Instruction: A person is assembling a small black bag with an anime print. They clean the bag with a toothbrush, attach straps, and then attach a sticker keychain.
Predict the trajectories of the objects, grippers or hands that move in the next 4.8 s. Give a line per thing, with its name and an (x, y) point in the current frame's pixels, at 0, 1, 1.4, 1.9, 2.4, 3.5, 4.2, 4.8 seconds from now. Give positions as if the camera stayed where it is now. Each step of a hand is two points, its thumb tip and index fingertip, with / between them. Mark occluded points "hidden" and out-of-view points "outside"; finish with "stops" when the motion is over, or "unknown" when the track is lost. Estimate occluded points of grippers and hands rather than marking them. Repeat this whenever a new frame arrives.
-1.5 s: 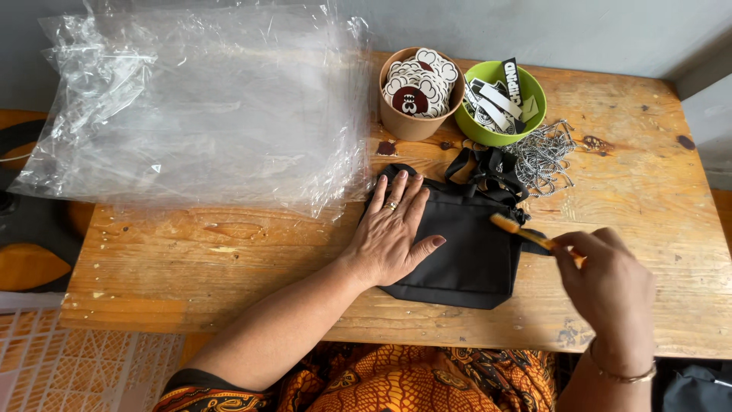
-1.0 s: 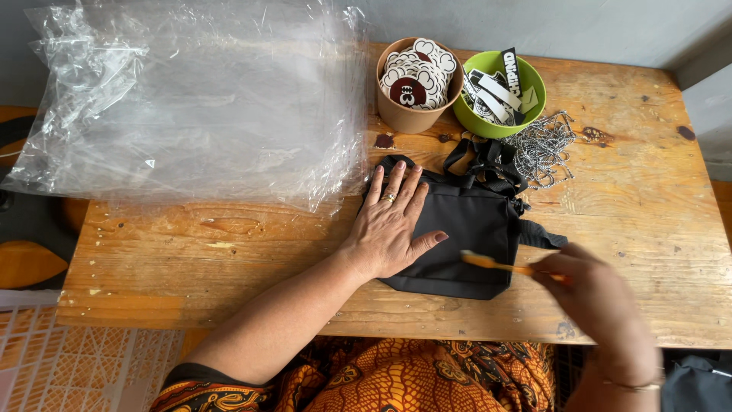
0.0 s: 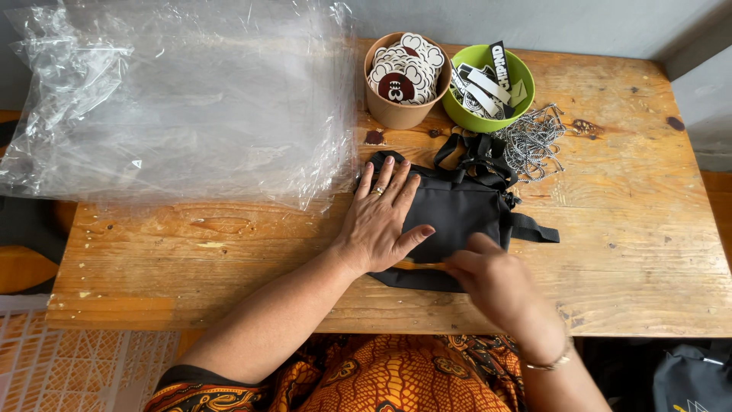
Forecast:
orange toothbrush: (437, 267) (518, 231) (520, 225) (458, 229) (512, 223) (450, 246) (518, 219) (456, 248)
left hand: (435, 233)/(417, 177) (430, 228)/(416, 174) (435, 248)/(435, 187) (440, 275)/(428, 177) (440, 265)/(416, 175) (439, 259)/(407, 168) stops
right hand: (448, 274)/(447, 271) (531, 239)/(536, 235) (537, 234)/(538, 230) (471, 238)/(474, 237) (528, 232)/(530, 232) (466, 252)/(471, 250) (528, 232)/(534, 230) (474, 251)/(478, 251)

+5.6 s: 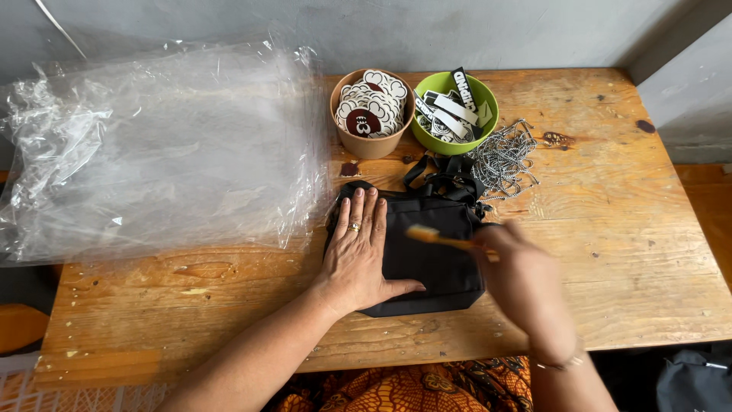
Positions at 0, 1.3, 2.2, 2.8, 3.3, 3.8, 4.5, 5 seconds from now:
black bag with anime print and strap: (412, 252) (428, 250) (410, 252) (415, 254) (413, 255) (413, 254) (408, 247) (408, 247)
orange toothbrush: (453, 243) (513, 231) (470, 227) (425, 232) (428, 230) (434, 221) (456, 222) (456, 221)
left hand: (425, 289)/(382, 200) (418, 259)/(386, 199) (359, 221)/(342, 179) (422, 295)/(388, 239) (416, 311)/(393, 199) (417, 305)/(390, 200) (404, 288)/(406, 279) unknown
right hand: (472, 249)/(474, 243) (486, 244)/(495, 240) (451, 233)/(457, 237) (438, 237)/(439, 225) (424, 234)/(428, 229) (445, 229)/(453, 222) (466, 227)/(479, 225) (466, 227)/(479, 228)

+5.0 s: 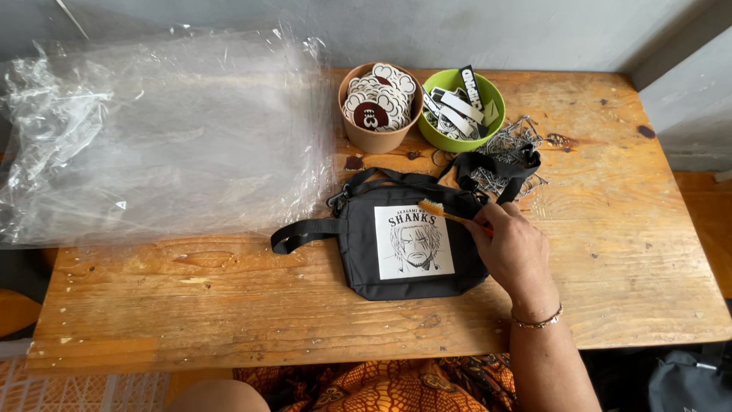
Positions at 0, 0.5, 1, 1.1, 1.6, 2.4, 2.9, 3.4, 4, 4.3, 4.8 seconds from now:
orange toothbrush: (456, 219) (443, 218) (424, 237) (428, 234) (446, 225) (473, 228) (488, 230) (503, 240) (392, 203) (419, 162) (540, 193)
right hand: (466, 225)/(479, 226) (464, 227)/(477, 225) (442, 238)/(446, 230) (460, 234)/(465, 226) (469, 218)/(474, 214) (440, 255)/(440, 254) (519, 228)/(515, 225) (525, 253)/(527, 254) (421, 197)/(418, 170) (470, 163)/(471, 150) (560, 172)/(579, 153)

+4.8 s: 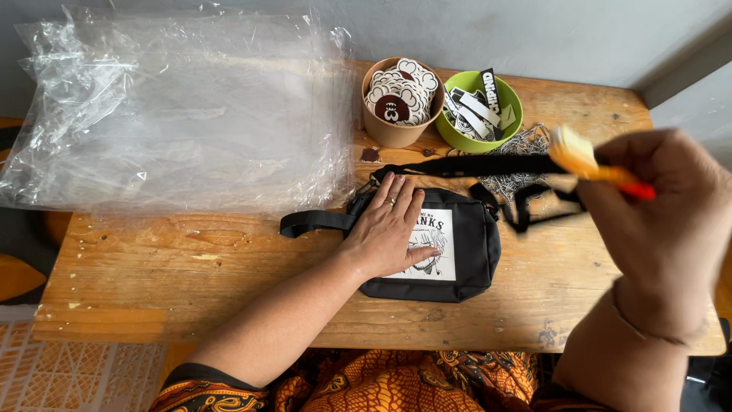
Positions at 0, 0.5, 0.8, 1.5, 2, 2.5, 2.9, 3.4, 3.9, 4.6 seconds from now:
black bag with anime print and strap: (426, 243) (425, 244) (424, 245) (424, 245) (423, 249) (424, 256) (421, 260) (416, 274) (419, 276) (422, 271)
orange toothbrush: (604, 174) (460, 159) (430, 164) stops
left hand: (440, 252)/(424, 189) (440, 254)/(419, 200) (440, 255)/(420, 199) (438, 259)/(411, 187) (432, 248)/(408, 165) (417, 211)/(408, 183) (406, 193)/(405, 188) (401, 198)/(405, 180) (413, 225)/(404, 203) (409, 220)/(399, 212)
right hand: (585, 175)/(605, 157) (473, 168)/(470, 156) (446, 172)/(445, 160) (500, 178)/(492, 170) (624, 212)/(652, 135) (530, 160)/(549, 123) (497, 146)/(489, 124) (416, 205)/(409, 162) (458, 174)/(449, 157) (486, 198)/(486, 189)

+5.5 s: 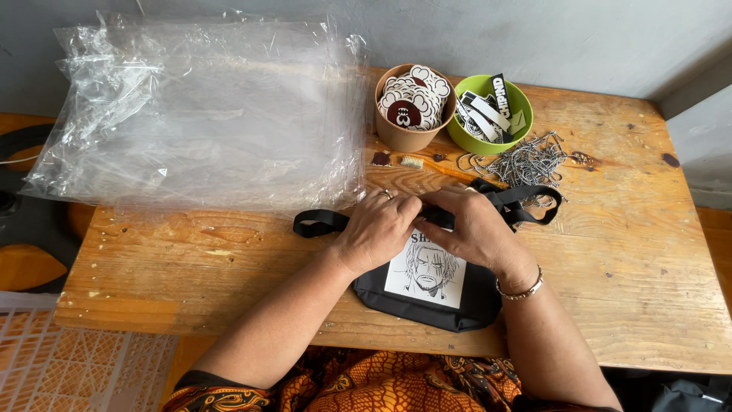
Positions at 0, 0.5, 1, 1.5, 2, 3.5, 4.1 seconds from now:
right hand: (422, 224)/(416, 202) (454, 207)/(443, 197) (462, 203)/(457, 196) (434, 193)/(414, 167) (431, 195)/(404, 167) (441, 215)/(437, 207) (471, 215)/(468, 190)

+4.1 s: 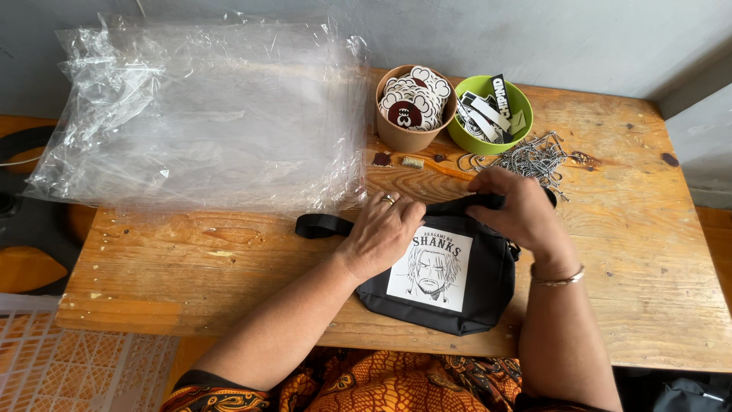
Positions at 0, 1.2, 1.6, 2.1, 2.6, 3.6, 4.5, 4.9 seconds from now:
black bag with anime print and strap: (435, 268) (431, 258) (426, 250) (427, 249) (429, 252) (425, 261) stops
left hand: (421, 220)/(416, 217) (409, 207)/(413, 207) (424, 215)/(419, 183) (428, 210)/(425, 193) (432, 212)/(424, 207) (421, 215)/(431, 212) (431, 214)/(423, 220) (433, 217)/(425, 213)
right hand: (472, 216)/(469, 191) (467, 222)/(465, 201) (458, 217)/(462, 199) (474, 218)/(469, 194) (481, 205)/(479, 186) (486, 157)/(483, 137) (416, 187)/(416, 182) (435, 202)/(421, 190)

